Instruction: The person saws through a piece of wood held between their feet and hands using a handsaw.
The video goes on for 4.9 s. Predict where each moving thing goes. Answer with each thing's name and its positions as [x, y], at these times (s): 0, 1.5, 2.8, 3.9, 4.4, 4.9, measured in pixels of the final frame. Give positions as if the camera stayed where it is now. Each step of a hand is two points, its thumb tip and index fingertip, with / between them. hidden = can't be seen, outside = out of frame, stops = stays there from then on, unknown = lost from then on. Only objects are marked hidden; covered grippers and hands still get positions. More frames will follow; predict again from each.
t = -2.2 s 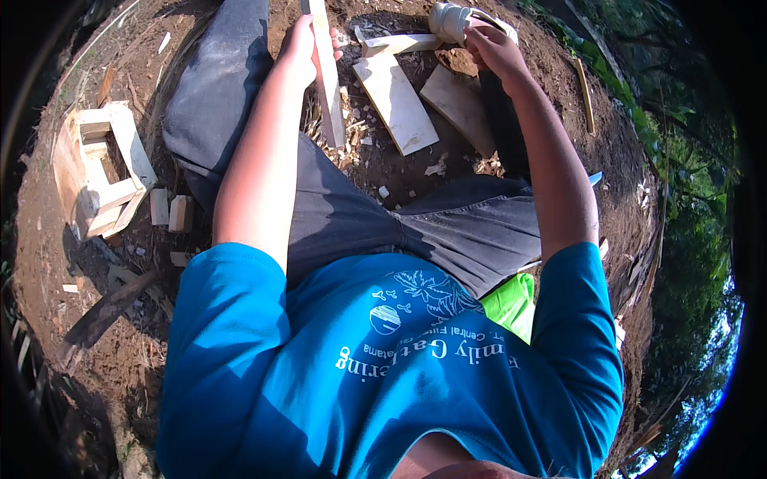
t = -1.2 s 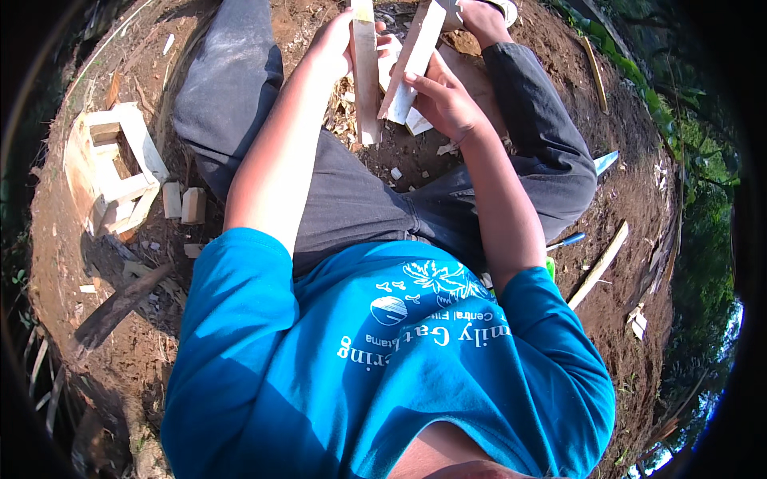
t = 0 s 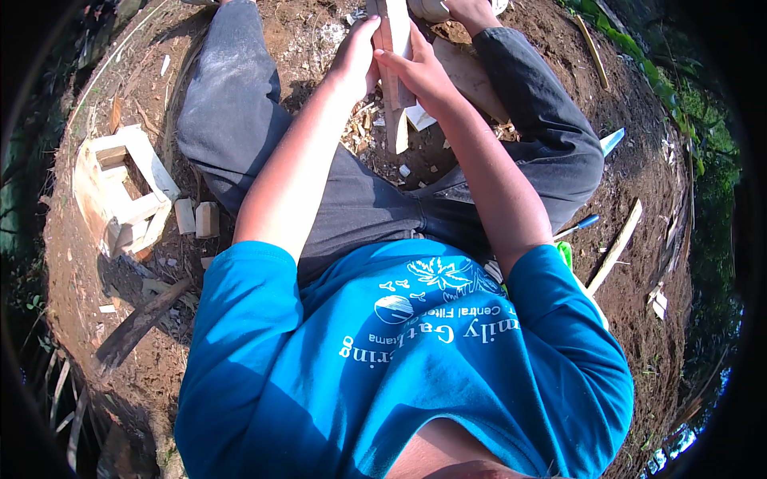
long wooden strip: [394, 79] [395, 85] [385, 68] [369, 52] [370, 51] [353, 47]
short pale wooden strip: [398, 46] [401, 52] [384, 32] [374, 45] [357, 52] [350, 49]
left hand: [374, 17]/[394, 20] [373, 17]/[397, 27] [381, 7]/[355, 2] [372, 69]/[379, 18] [343, 75]/[339, 51] [341, 72]/[335, 52]
right hand: [376, 55]/[394, 21] [379, 54]/[387, 17] [395, 72]/[382, 76] [385, 58]/[399, 50] [433, 5]/outside [553, 200]/[554, 194]

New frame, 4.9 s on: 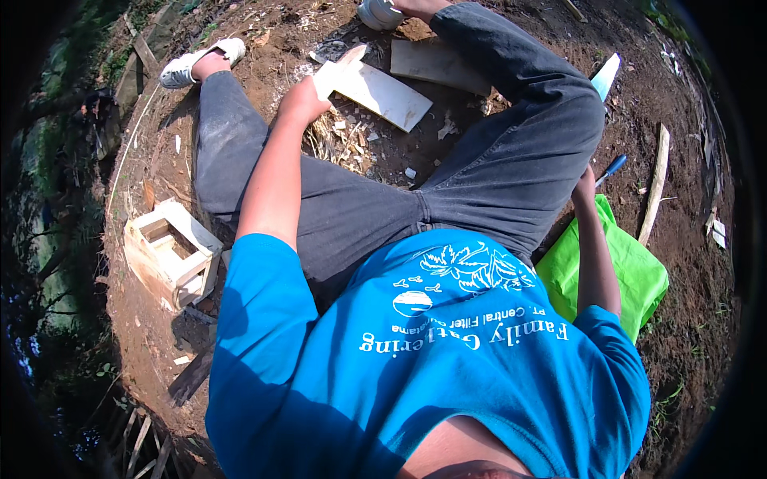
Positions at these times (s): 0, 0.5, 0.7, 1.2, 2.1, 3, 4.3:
long wooden strip: [326, 79] [324, 66] [320, 69] [312, 78] [320, 73] [311, 86] [311, 89]
short pale wooden strip: [324, 81] [324, 69] [319, 73] [310, 73] [318, 71] [318, 76] [319, 77]
handsaw with red handle: [603, 81] [603, 81] [603, 81] [596, 95] [443, 30] [380, 77] [399, 97]
left hand: [324, 104]/[313, 89] [321, 93]/[313, 78] [318, 93]/[310, 78] [311, 93]/[305, 78] [321, 92]/[314, 77] stops
right hand: [571, 153]/[570, 146] [472, 58]/[471, 49] [433, 51]/[434, 43] [568, 113]/[566, 115] [515, 72]/[508, 94] [425, 113]/[437, 136] [464, 140]/[467, 166]

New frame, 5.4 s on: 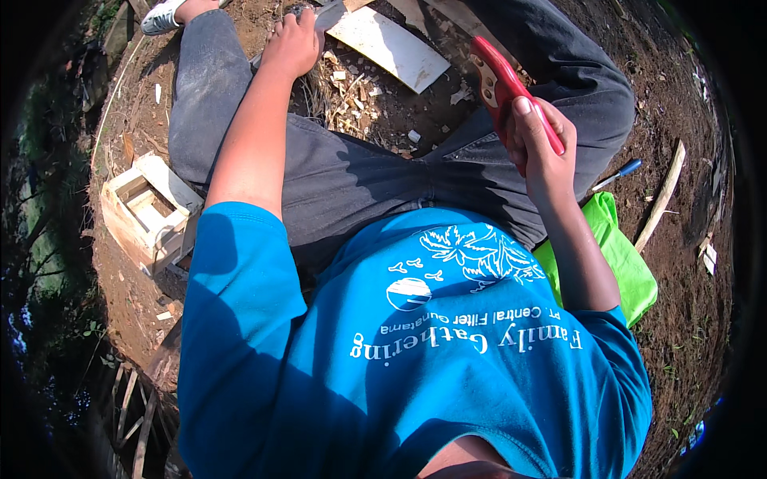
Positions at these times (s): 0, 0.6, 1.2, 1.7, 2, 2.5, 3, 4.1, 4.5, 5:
long wooden strip: [314, 26] [320, 22] [328, 25] stops
handsaw with red handle: [477, 50] [429, 49] [419, 40] [413, 46] [421, 54] [399, 28] [412, 38] [401, 20] [401, 23] [381, 21]
left hand: [315, 35]/[305, 18] [326, 34]/[314, 21] [328, 35]/[317, 22] [328, 36]/[312, 35] [326, 39]/[309, 42] [329, 37]/[320, 34] [332, 34]/[320, 26] [335, 37]/[321, 15] [338, 33]/[326, 14] [329, 35]/[320, 16]
right hand: [519, 100]/[506, 125] [458, 96]/[459, 116] [451, 90]/[454, 112] [442, 95]/[452, 112] [450, 104]/[460, 120] [422, 71]/[433, 85] [441, 87]/[450, 103] [375, 14]/[385, 29] [373, 20]/[383, 35] [357, 20]/[374, 31]

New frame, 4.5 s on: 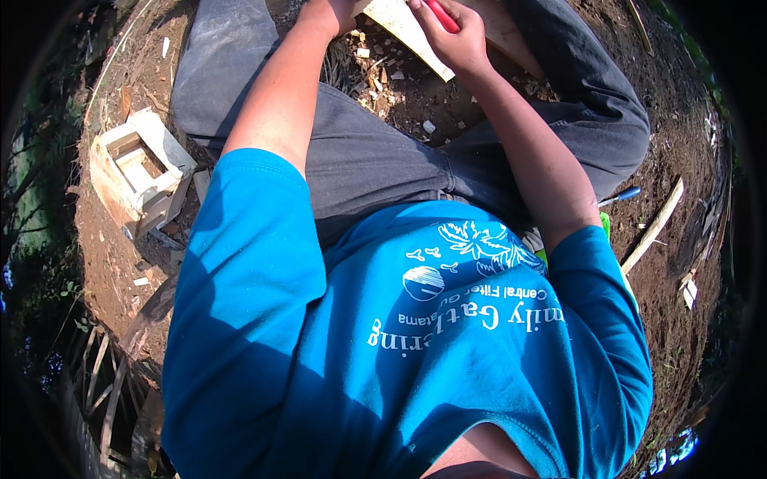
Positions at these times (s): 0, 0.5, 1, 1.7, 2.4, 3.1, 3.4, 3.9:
long wooden strip: [360, 6] [356, 5] [360, 4] [455, 3] [450, 21] outside outside [363, 1]
short pale wooden strip: hidden hidden outside [401, 17] [206, 176] hidden hidden hidden
handsaw with red handle: [439, 12] [420, 6] [480, 47] [591, 4] outside outside outside outside
left hand: [366, 11]/outside [355, 11]/outside [356, 14]/outside [387, 34]/outside [212, 146]/[186, 156] [374, 31]/outside [333, 32]/[331, 17] [331, 36]/[325, 26]
right hand: [411, 4]/[418, 20] [396, 0]/[410, 15] [510, 101]/[518, 126] outside/[557, 6] outside/[582, 5] outside outside/[520, 1] [476, 49]/[472, 69]

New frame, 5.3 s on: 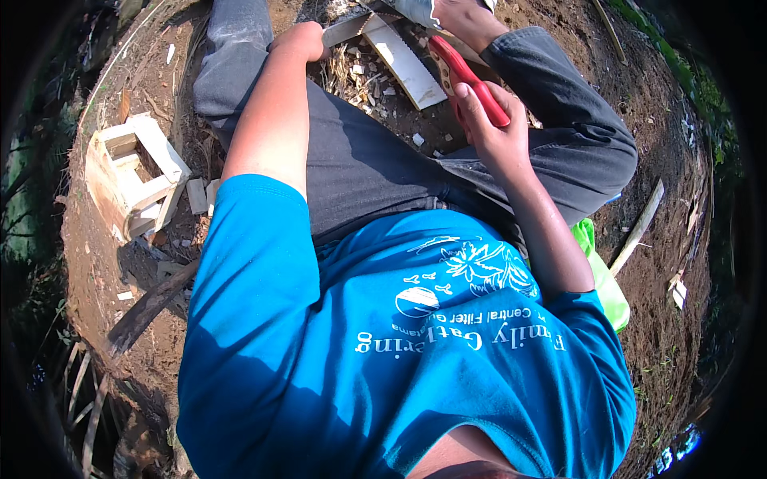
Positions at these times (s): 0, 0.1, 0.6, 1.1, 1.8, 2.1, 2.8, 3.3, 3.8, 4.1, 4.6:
long wooden strip: [340, 31] [341, 30] [350, 33] [352, 34] [356, 30] [352, 32] [357, 28] [360, 28] [359, 28] [358, 27] [352, 27]
handsaw with red handle: [434, 46] [440, 46] [459, 68] [443, 56] [419, 28] [432, 51] [426, 34] [412, 19] [407, 21] [401, 23] [410, 17]
left hand: [324, 54]/[316, 38] [327, 50]/[321, 36] [338, 30]/[328, 27] [339, 37]/[331, 34] [340, 36]/[336, 33] [338, 40]/[332, 35] [336, 35]/[334, 36] [357, 32]/[339, 32] [356, 45]/[346, 35] [354, 43]/[338, 39] [351, 38]/[333, 34]
right hand: [456, 88]/[458, 108] [462, 89]/[465, 111] [488, 113]/[484, 133] [464, 94]/[465, 111] [440, 62]/[442, 81] [453, 89]/[453, 104] [441, 69]/[445, 85] [423, 48]/[429, 68] [421, 59]/[426, 76] [411, 68]/[426, 85] [424, 50]/[425, 65]

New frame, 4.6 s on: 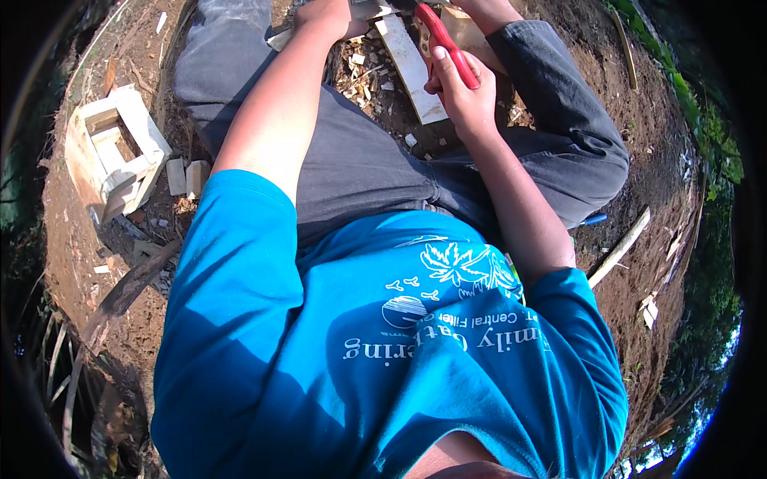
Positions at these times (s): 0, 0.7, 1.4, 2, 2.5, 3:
long wooden strip: [357, 12] [359, 24] [355, 20] [363, 3] [395, 8] [305, 22]
handsaw with red handle: [424, 14] [428, 23] [449, 64] [591, 115] [728, 305] hidden
left hand: [354, 24]/[336, 16] [364, 35]/[351, 22] [362, 31]/[345, 21] [362, 21]/[350, 13] [413, 29]/outside [343, 40]/[313, 11]
right hand: [433, 53]/[431, 67] [433, 67]/[433, 84] [461, 119]/[464, 137] [609, 214]/[580, 213] unknown

